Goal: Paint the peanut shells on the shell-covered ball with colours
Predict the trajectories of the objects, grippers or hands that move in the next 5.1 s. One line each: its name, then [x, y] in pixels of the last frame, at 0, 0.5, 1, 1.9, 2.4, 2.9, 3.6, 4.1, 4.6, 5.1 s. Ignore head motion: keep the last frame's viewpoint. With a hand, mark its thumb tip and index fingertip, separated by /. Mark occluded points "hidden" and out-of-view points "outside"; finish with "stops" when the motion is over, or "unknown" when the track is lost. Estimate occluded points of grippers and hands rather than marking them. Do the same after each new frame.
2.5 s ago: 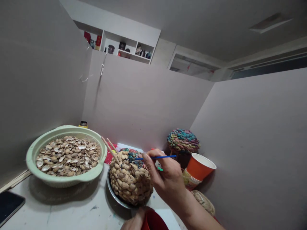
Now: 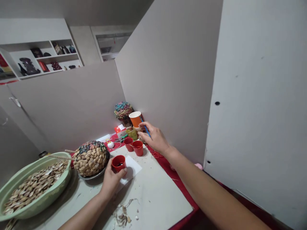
blue paintbrush: [146, 128] [139, 138] [138, 142] [135, 153] [113, 163] [115, 165] [117, 169] [118, 170] [117, 167] [122, 161]
small red paint cup: [119, 165] [122, 155] [120, 149] stops
small red paint cup with wooden stirrer: [138, 148] [137, 148] [134, 150] [128, 156] [111, 174] [116, 182] [117, 180] [120, 181] [116, 182] [115, 184]
left hand: [126, 168]/[120, 159] [126, 157]/[121, 151] [122, 147]/[120, 146] [128, 173]/[118, 154] [117, 181]/[110, 166] [118, 188]/[111, 174] [118, 188]/[112, 170] [122, 189]/[115, 174] [117, 186]/[112, 171] [117, 184]/[110, 172]
right hand: [139, 133]/[137, 127] [134, 145]/[134, 138] unknown

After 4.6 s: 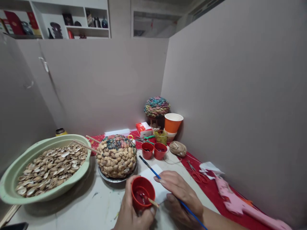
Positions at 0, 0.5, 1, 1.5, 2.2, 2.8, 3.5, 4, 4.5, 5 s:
blue paintbrush: [171, 190] [182, 185] [178, 192] [179, 197] [167, 182] [164, 169] [156, 153] [123, 142] [121, 150] [119, 151]
small red paint cup with wooden stirrer: [142, 193] [141, 193] [144, 196] [142, 191] [143, 195] [139, 188] [141, 187] [143, 186] [146, 185] [149, 185]
left hand: [150, 205]/[140, 178] [148, 200]/[137, 178] [148, 202]/[140, 179] [149, 195]/[138, 177] [152, 198]/[137, 179] [147, 194]/[135, 175] [146, 200]/[134, 172] unknown
right hand: [169, 194]/[160, 181] [178, 186]/[172, 181] [172, 193]/[166, 202] [167, 193]/[165, 201] [156, 183]/[158, 188] [163, 160]/[160, 168] [155, 148]/[154, 152] [118, 142]/[119, 146] [116, 150]/[113, 154] [115, 151]/[111, 156]

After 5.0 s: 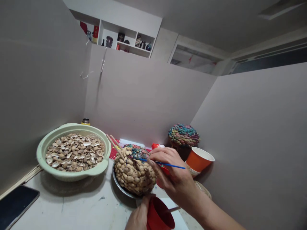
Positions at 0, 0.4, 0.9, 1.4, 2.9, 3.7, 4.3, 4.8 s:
blue paintbrush: [158, 162] [159, 169] [154, 167] [162, 170] [155, 166] [153, 165] [156, 166] [154, 168]
left hand: outside/[153, 195] outside/[154, 195] outside/[154, 194] outside/[154, 196] outside/[155, 196] outside/[156, 198] outside/[154, 196] outside/[159, 201]
right hand: [151, 160]/[149, 164] [151, 165]/[147, 169] [146, 163]/[143, 167] [156, 166]/[151, 170] [148, 160]/[143, 163] [147, 161]/[144, 166] [149, 161]/[145, 165] [146, 162]/[142, 167]

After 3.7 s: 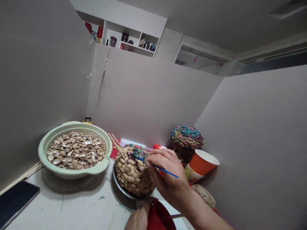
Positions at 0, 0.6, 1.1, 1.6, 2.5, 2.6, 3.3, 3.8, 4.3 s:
blue paintbrush: [154, 166] [157, 166] [155, 169] [150, 168] [210, 190] [237, 201] [191, 227] [190, 213] [188, 179]
right hand: [148, 161]/[145, 166] [150, 162]/[146, 165] [147, 162]/[143, 167] [144, 164]/[139, 168] [181, 182]/[180, 187] [200, 190]/[202, 200] [176, 221]/[176, 226] [176, 210]/[177, 215] [182, 172]/[180, 181]

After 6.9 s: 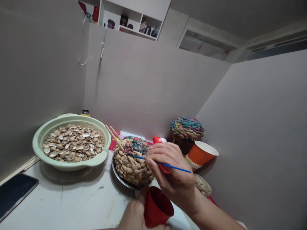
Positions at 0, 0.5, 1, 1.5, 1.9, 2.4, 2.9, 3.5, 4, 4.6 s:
blue paintbrush: [159, 163] [166, 169] [172, 175] [164, 180] [161, 180] [153, 172] [159, 174] [153, 170] [164, 184] [155, 182]
left hand: outside/[159, 193] outside/[159, 197] stops
right hand: [149, 157]/[148, 162] [153, 161]/[151, 166] [156, 163]/[154, 169] [152, 169]/[146, 173] [151, 171]/[144, 172] [145, 163]/[141, 168] [148, 164]/[145, 170] [147, 162]/[141, 166] [152, 172]/[143, 174] [147, 172]/[138, 174]

